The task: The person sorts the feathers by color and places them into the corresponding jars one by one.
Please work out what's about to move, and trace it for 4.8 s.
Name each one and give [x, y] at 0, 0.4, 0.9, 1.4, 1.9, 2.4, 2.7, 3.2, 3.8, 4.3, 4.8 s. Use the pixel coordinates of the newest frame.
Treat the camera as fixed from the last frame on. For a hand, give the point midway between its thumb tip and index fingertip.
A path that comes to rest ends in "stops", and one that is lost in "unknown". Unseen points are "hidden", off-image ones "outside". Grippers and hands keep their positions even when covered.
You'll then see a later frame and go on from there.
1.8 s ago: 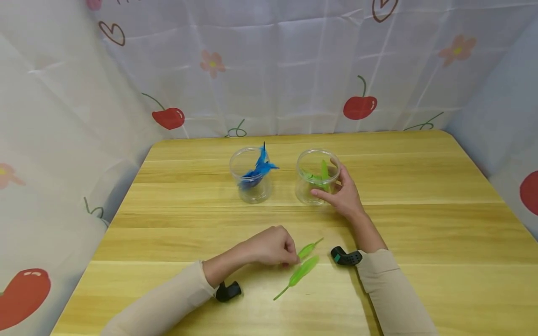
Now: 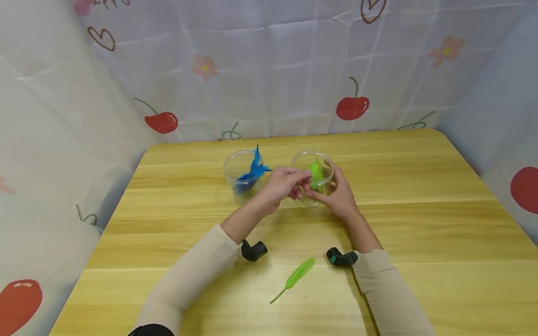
lime green feather: [297, 275] [297, 275] [297, 275] [297, 275] [297, 275] [295, 276] [291, 280] [289, 281] [289, 281] [292, 274] [296, 259]
left hand: [313, 179] [312, 178] [311, 195] [311, 230] [315, 250] [316, 259] [312, 265] [310, 265] [306, 258] [302, 247] [301, 230]

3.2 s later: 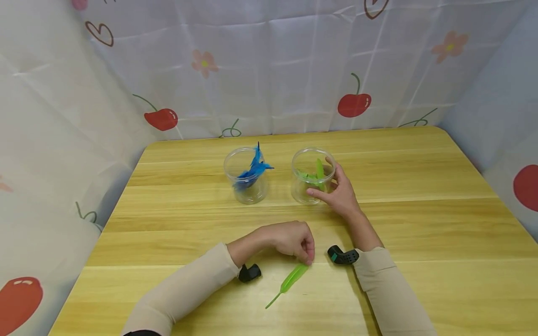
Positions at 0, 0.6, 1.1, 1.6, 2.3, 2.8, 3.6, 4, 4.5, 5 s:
lime green feather: [291, 279] [291, 279] [294, 272] [299, 257] [304, 226] [308, 195] [295, 162] [297, 152] [300, 150] hidden
left hand: [311, 263] [307, 256] [303, 245] [302, 228] [295, 199] [288, 178] [272, 152] [277, 138] [285, 138] [285, 139]

